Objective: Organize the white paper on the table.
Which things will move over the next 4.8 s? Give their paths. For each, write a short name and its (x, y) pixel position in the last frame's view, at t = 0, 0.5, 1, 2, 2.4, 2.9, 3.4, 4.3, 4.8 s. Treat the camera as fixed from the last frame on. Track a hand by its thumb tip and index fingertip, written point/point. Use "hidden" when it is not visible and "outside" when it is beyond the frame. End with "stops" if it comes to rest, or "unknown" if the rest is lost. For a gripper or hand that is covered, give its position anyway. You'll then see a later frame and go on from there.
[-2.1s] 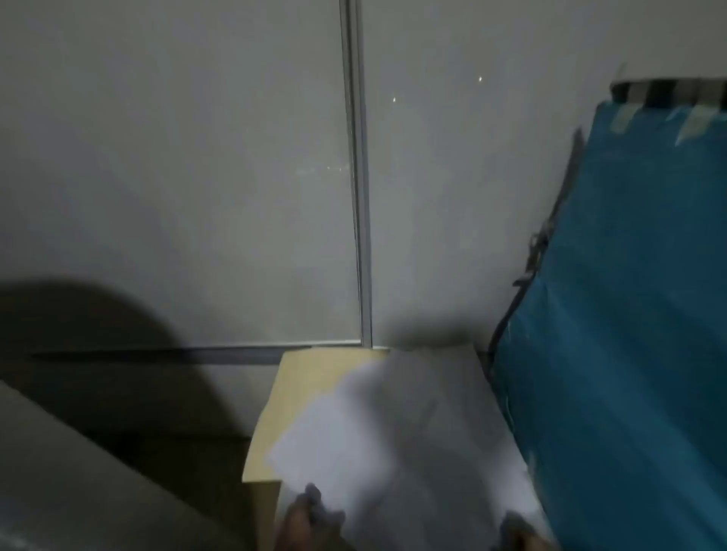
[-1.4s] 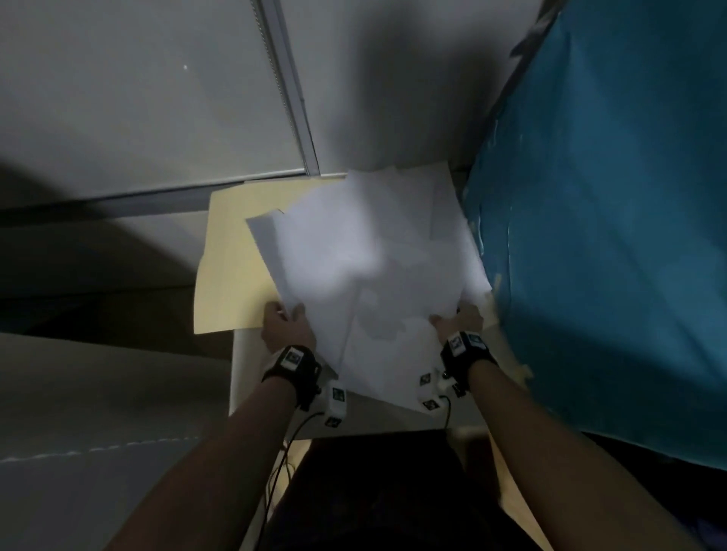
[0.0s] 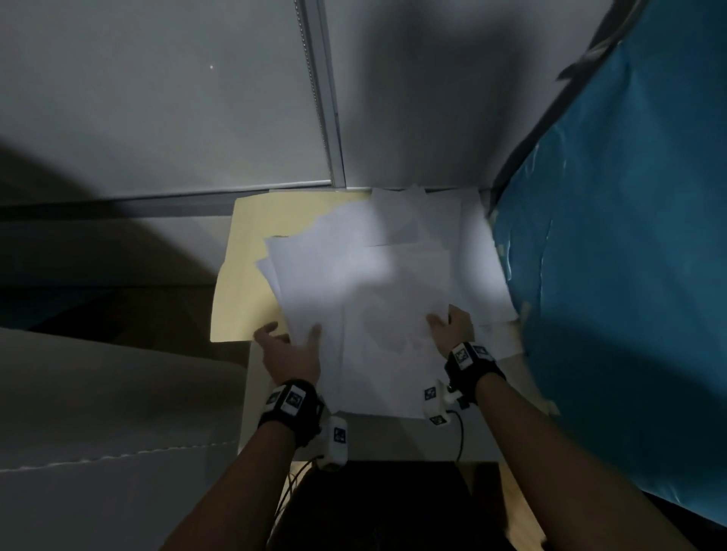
stack of white paper sheets: (381, 301) (352, 243) (394, 310) (374, 328) (386, 314) (383, 303) (390, 323) (378, 269) (393, 281)
left hand: (312, 327)/(285, 329) (295, 240)/(279, 223) (376, 322)/(340, 301) (339, 373)/(326, 356) (343, 346)/(330, 336) (338, 344)/(332, 328) (341, 327)/(322, 314) (353, 305)/(329, 283) (372, 265)/(339, 237)
right hand: (426, 313)/(435, 310) (456, 312)/(455, 301) (434, 309)/(433, 290) (452, 282)/(485, 258) (496, 250)/(494, 227) (465, 276)/(465, 278) (450, 340)/(448, 330) (417, 283)/(428, 264) (414, 273)/(434, 245)

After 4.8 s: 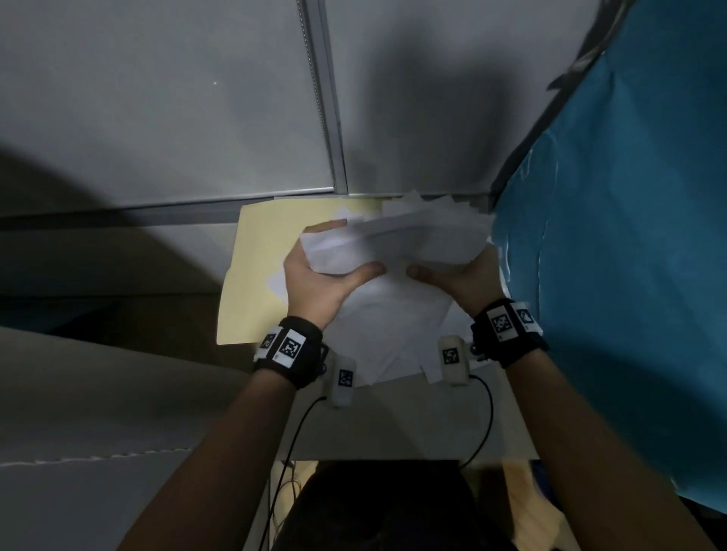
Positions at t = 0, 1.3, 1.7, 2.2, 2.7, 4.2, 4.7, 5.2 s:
stack of white paper sheets: (395, 278) (375, 327) (375, 326) (396, 311) (387, 318) (396, 274) (370, 314) (367, 338)
left hand: (375, 263)/(343, 237) (339, 361)/(323, 348) (342, 361)/(325, 342) (339, 342)/(330, 329) (349, 329)/(329, 319) (376, 277)/(354, 261) (342, 332)/(324, 320) (339, 364)/(320, 355)
right hand: (415, 270)/(434, 244) (437, 287)/(455, 276) (458, 275)/(464, 261) (496, 271)/(501, 287) (446, 350)/(442, 330) (410, 276)/(431, 251) (453, 282)/(485, 261) (457, 296)/(476, 280)

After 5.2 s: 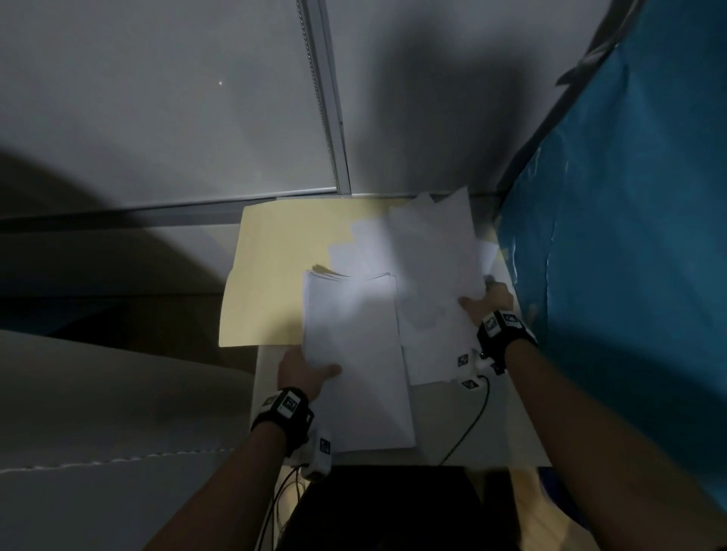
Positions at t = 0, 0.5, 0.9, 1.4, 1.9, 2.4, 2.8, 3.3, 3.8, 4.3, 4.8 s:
stack of white paper sheets: (369, 341) (385, 330) (380, 353) (389, 300) (408, 288) (423, 301) (394, 340) (416, 279) (413, 277) (402, 283) (408, 338)
left hand: (341, 368)/(321, 358) (338, 346)/(328, 330) (349, 330)/(338, 328) (361, 326)/(345, 300) (389, 318)/(367, 299) (361, 317)/(322, 310) (376, 335)/(352, 321) (381, 305)/(367, 287) (393, 292)/(369, 268) (387, 310)/(359, 292) (367, 301)/(345, 290)
right hand: (461, 298)/(481, 282) (501, 256)/(506, 254) (404, 368)/(414, 346) (411, 311)/(428, 285) (415, 314)/(441, 291) (457, 306)/(484, 289) (426, 329)/(446, 301) (431, 310)/(442, 286) (422, 299)/(446, 263) (423, 313)/(430, 304) (465, 339)/(473, 321)

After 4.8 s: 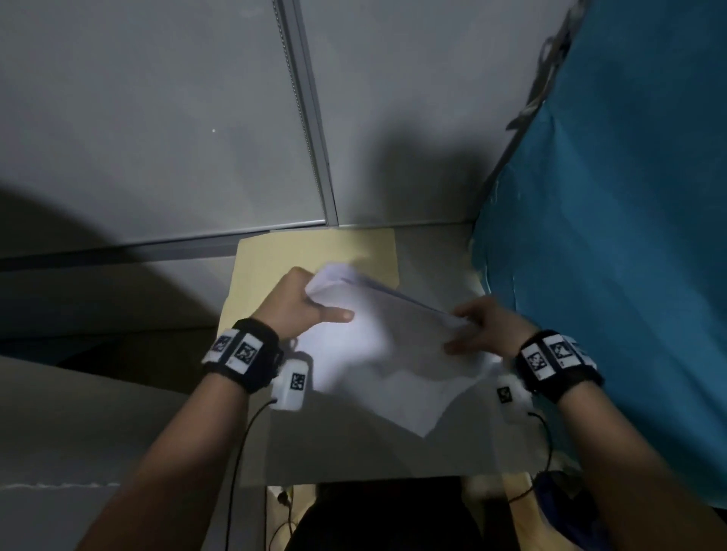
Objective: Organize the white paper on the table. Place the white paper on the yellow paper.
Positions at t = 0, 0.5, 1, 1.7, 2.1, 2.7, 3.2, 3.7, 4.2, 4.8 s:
stack of white paper sheets: (392, 347) (379, 314) (391, 318) (406, 341) (387, 320) (406, 309) (390, 308) (435, 315) (450, 322) (434, 341)
yellow paper folder: (301, 264) (301, 264) (301, 264) (301, 264) (301, 264) (301, 264) (301, 264) (315, 313) (344, 335) (346, 351)
left hand: (354, 313)/(334, 305) (335, 330)/(318, 326) (346, 339)/(325, 330) (388, 338)/(374, 301) (368, 334)/(347, 315) (383, 344)/(363, 330) (383, 355)/(364, 345) (356, 375)/(350, 338) (339, 380)/(313, 329) (345, 382)/(312, 337)
right hand: (443, 345)/(449, 329) (426, 313)/(436, 310) (434, 337)/(451, 332) (438, 321)/(444, 317) (418, 311)/(421, 292) (417, 332)/(437, 310) (418, 326)/(423, 319) (455, 325)/(464, 315) (469, 332)/(476, 320) (456, 341)/(480, 320)

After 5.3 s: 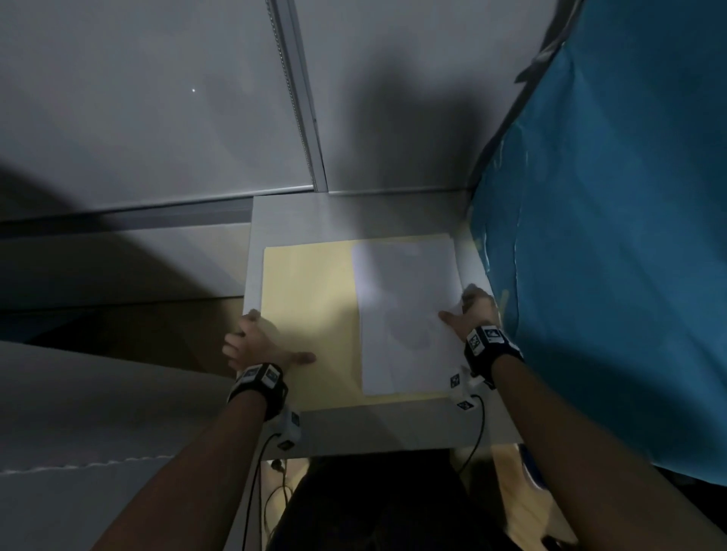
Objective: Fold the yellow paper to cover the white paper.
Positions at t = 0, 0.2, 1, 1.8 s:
stack of white paper sheets: (409, 315) (412, 314) (412, 314) (357, 236)
yellow paper folder: (352, 320) (352, 324) (384, 313) (274, 266)
left hand: (317, 360)/(255, 329) (300, 321)/(264, 317) (381, 354)/(342, 313) (288, 313)/(269, 296)
right hand: (440, 312)/(461, 304) (444, 321)/(468, 307) (454, 297)/(444, 314) (350, 287)/(365, 274)

